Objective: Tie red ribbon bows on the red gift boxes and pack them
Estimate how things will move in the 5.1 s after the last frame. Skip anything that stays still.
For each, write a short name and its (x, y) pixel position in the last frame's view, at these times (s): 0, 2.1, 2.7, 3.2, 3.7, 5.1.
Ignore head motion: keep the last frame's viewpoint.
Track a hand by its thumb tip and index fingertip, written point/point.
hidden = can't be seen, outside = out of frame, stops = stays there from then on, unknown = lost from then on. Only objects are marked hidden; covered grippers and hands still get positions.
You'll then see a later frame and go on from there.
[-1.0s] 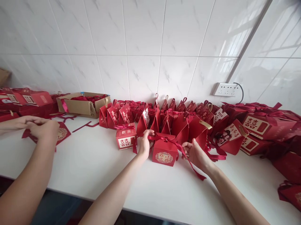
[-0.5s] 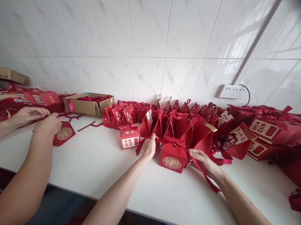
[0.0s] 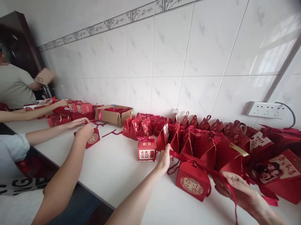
red gift box with gold emblem: (193, 179) (196, 170) (194, 174) (193, 175) (194, 192) outside
red satin ribbon: (195, 164) (197, 160) (196, 164) (192, 166) (192, 176) outside
left hand: (168, 141)/(172, 154) (204, 132)/(203, 136) (189, 164)/(185, 159) (187, 170)/(176, 166) (182, 179)/(173, 183) (186, 211)/(177, 222)
right hand: (226, 176)/(229, 189) (209, 153)/(211, 160) (198, 161)/(208, 165) (198, 175)/(205, 175) (219, 182)/(216, 201) outside

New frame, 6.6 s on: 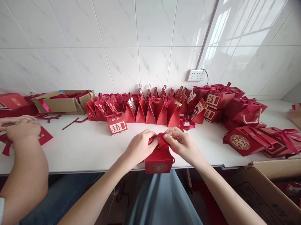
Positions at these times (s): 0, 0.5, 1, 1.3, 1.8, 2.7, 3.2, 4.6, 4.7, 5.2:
red satin ribbon: (160, 139) (155, 139) (156, 139) (157, 138) (154, 139) (153, 142) (157, 138) (155, 142) stops
left hand: (156, 138)/(157, 141) (152, 139)/(152, 139) (154, 139)/(150, 141) (153, 137)/(151, 138) (150, 138)/(148, 142) (149, 144)/(145, 149) (160, 135)/(164, 138) (153, 142)/(156, 145) (153, 145)/(156, 148) (151, 144)/(153, 144)
right hand: (163, 135)/(165, 143) (158, 142)/(158, 146) (157, 138)/(160, 145) (159, 135)/(161, 142) (158, 140)/(158, 144) (158, 140)/(155, 142) (161, 142)/(157, 146) (160, 142)/(157, 143) (160, 142)/(157, 144) (160, 143)/(159, 145)

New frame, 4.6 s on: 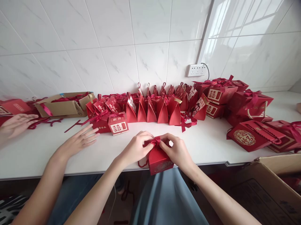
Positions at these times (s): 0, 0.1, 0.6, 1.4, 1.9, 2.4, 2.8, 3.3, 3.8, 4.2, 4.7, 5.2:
red gift box with gold emblem: (160, 157) (160, 158) (160, 158) (160, 157) (161, 157) (161, 157) (161, 158) (161, 157) (161, 157) (161, 157) (161, 158) (149, 159)
red satin ribbon: (156, 141) (155, 142) (156, 141) (157, 141) (157, 140) (159, 142) (158, 142) (158, 142) (158, 143) (158, 143) (160, 143) (148, 144)
left hand: (153, 142)/(156, 145) (153, 145)/(157, 148) (151, 144)/(153, 143) (156, 143)/(157, 144) (157, 143)/(156, 143) (159, 144)/(157, 145) (158, 144)/(156, 145) (157, 143)/(156, 147) (157, 143)/(157, 145) (157, 142)/(158, 146) (157, 140)/(160, 147) (144, 141)/(148, 150)
right hand: (160, 141)/(157, 143) (160, 141)/(158, 143) (161, 142)/(159, 144) (161, 140)/(160, 143) (161, 140)/(159, 143) (161, 141)/(159, 143) (163, 144)/(158, 143) (162, 142)/(161, 145) (162, 141)/(162, 145) (162, 141)/(162, 145) (162, 140)/(161, 145) (149, 142)/(148, 148)

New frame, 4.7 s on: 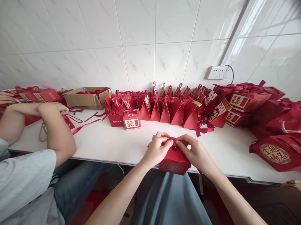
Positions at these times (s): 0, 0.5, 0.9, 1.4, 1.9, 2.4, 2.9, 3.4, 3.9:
red gift box with gold emblem: (174, 159) (162, 158) (146, 155) stops
red satin ribbon: (174, 144) (162, 142) (145, 143) stops
left hand: (172, 140)/(174, 148) (158, 139)/(161, 148) (142, 138)/(145, 148) (143, 138)/(145, 148) (143, 138)/(144, 149) (144, 138)/(144, 150) (143, 138)/(143, 150) (141, 136)/(145, 146) (139, 139)/(141, 145)
right hand: (177, 141)/(175, 145) (163, 141)/(162, 146) (151, 141)/(150, 139) (148, 145)/(148, 143) (149, 144)/(151, 143) (150, 144)/(151, 145) (152, 144)/(152, 148) (154, 144)/(154, 146) (157, 146)/(159, 150)

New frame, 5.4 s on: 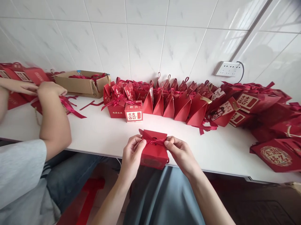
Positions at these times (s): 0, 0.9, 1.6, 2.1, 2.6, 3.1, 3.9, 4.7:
red satin ribbon: (155, 141) (151, 143) (149, 145) (149, 144) (144, 143) (154, 139) (158, 140) (157, 140)
left hand: (145, 139)/(144, 144) (141, 143)/(143, 146) (139, 141)/(140, 147) (141, 145)/(138, 145) (141, 144)/(134, 138) (140, 147)/(153, 144) (143, 148)/(160, 146) (144, 145)/(157, 139)
right hand: (165, 141)/(172, 150) (165, 142)/(171, 153) (165, 143)/(168, 152) (163, 144)/(168, 156) (142, 136)/(148, 140) (154, 125)/(158, 131) (164, 126)/(165, 134) (162, 143)/(164, 150)

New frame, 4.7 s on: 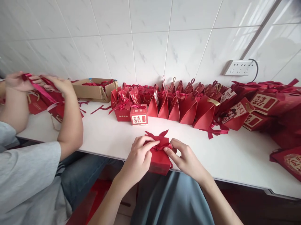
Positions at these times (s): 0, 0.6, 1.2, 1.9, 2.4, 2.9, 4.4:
red gift box with gold emblem: (159, 157) (156, 155) (159, 156) (160, 158) (167, 152) (167, 152) (176, 156)
red satin ribbon: (160, 143) (157, 142) (158, 146) (159, 146) (166, 147) (166, 147) (172, 157)
left hand: (147, 148)/(160, 143) (146, 140)/(141, 150) (147, 144)/(143, 154) (138, 144)/(142, 145) (134, 165)/(144, 163) (133, 153)/(135, 157) (164, 151)/(157, 159)
right hand: (165, 147)/(167, 154) (164, 145)/(171, 146) (168, 141)/(177, 153) (177, 150)/(176, 151) (190, 150)/(195, 143) (195, 150)/(184, 135) (176, 171)/(187, 135)

